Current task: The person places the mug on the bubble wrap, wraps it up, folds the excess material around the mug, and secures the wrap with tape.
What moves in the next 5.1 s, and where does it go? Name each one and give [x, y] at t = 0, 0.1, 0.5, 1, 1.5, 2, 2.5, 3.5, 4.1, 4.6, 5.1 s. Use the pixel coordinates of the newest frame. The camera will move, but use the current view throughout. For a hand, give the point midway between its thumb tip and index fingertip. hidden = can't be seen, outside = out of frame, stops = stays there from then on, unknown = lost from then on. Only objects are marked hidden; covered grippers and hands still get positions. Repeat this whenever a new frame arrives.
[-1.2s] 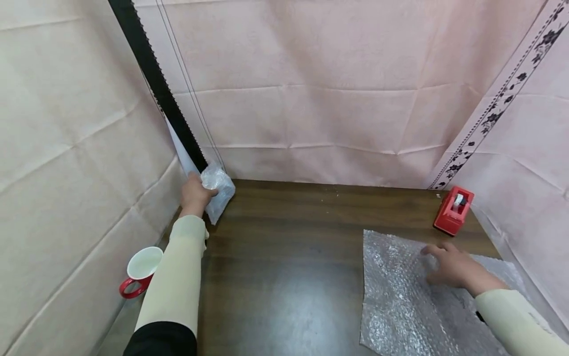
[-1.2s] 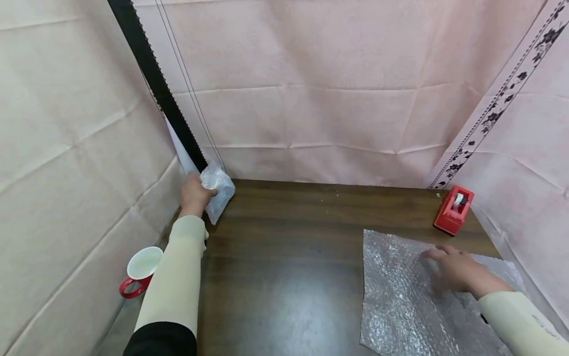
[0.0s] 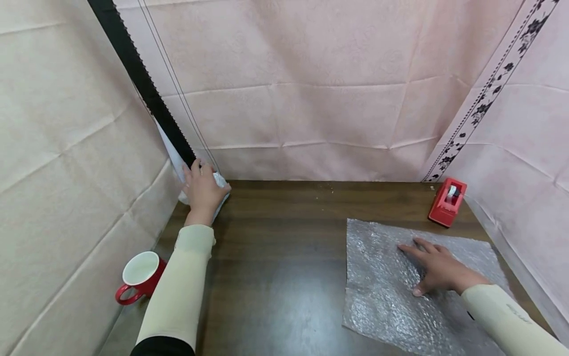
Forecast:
bubble-wrapped bluish bundle: [216, 188] [197, 190] [206, 189] stops
bubble wrap sheet: [420, 292] [415, 291] [399, 278] [381, 264] [359, 253] [344, 247] [338, 241] [334, 233] [328, 224] [324, 217] [322, 218]
left hand: [219, 179] [225, 177] [242, 184] [247, 193] [247, 198] [267, 209] [288, 229] [286, 233] [280, 222] [277, 213] [276, 213]
right hand: [403, 269] [399, 268] [383, 258] [363, 246] [343, 238] [329, 232] [322, 226] [354, 225] [359, 224] [355, 216] [357, 215]

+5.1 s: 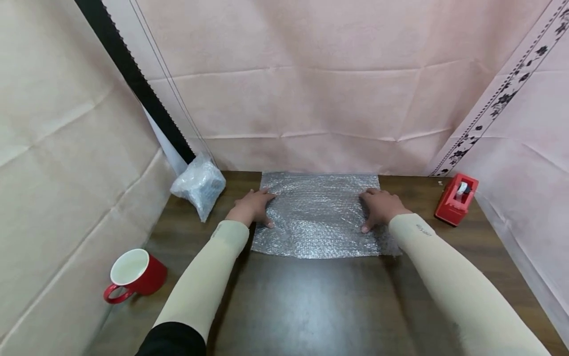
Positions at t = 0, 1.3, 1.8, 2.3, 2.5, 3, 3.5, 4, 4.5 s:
red mug with white interior: [138, 273] [138, 273] [138, 273] [145, 273] [149, 273] [152, 273] [219, 216] [300, 192] [319, 191]

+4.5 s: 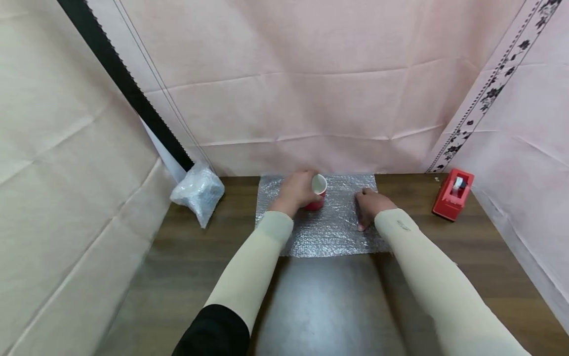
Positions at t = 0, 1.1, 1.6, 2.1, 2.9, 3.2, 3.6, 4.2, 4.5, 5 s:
bubble wrap sheet: [320, 217] [320, 217] [320, 217] [325, 218] [321, 214] [314, 216] [309, 216] [303, 216] [305, 217] [311, 218]
left hand: [318, 188] [314, 193] [305, 204] [318, 195] [316, 192] [314, 191] [314, 191] [316, 192] [317, 194] [259, 230]
right hand: [355, 213] [356, 209] [362, 188] [365, 183] [356, 169] [328, 184] [315, 197] [312, 188] stops

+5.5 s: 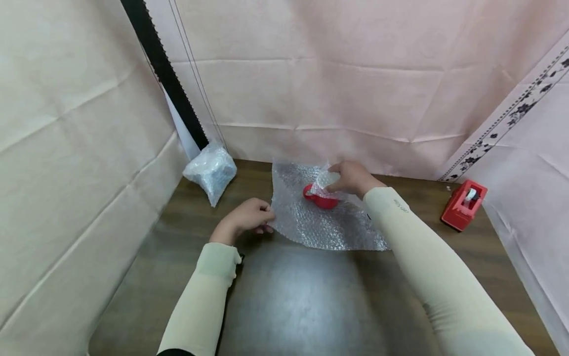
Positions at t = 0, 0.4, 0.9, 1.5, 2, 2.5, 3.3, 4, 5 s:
bubble wrap sheet: [325, 212] [336, 209] [337, 206] [341, 208] [337, 207] [328, 201] [328, 199] [336, 202] [342, 202]
left hand: [270, 219] [297, 186] [322, 170] [320, 177] [320, 175] [288, 180] [286, 182] [317, 177] [326, 192]
right hand: [327, 183] [326, 183] [333, 179] [339, 172] [331, 181] [330, 185] [329, 184] [329, 183] [338, 180]

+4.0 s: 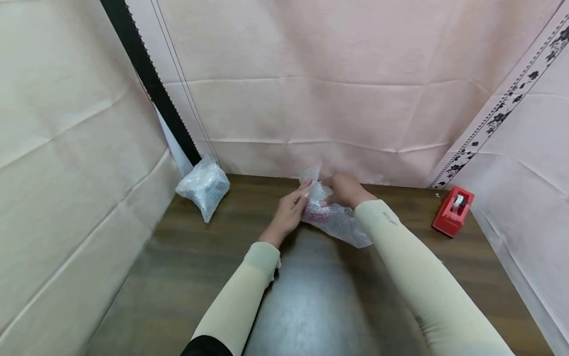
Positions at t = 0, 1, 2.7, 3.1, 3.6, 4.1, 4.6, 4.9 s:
bubble wrap sheet: [329, 212] [334, 211] [340, 209] [341, 208] [334, 207] [323, 213] stops
left hand: [309, 187] [318, 202] [321, 206] [318, 201] [320, 201] [315, 189] [315, 201] [315, 202]

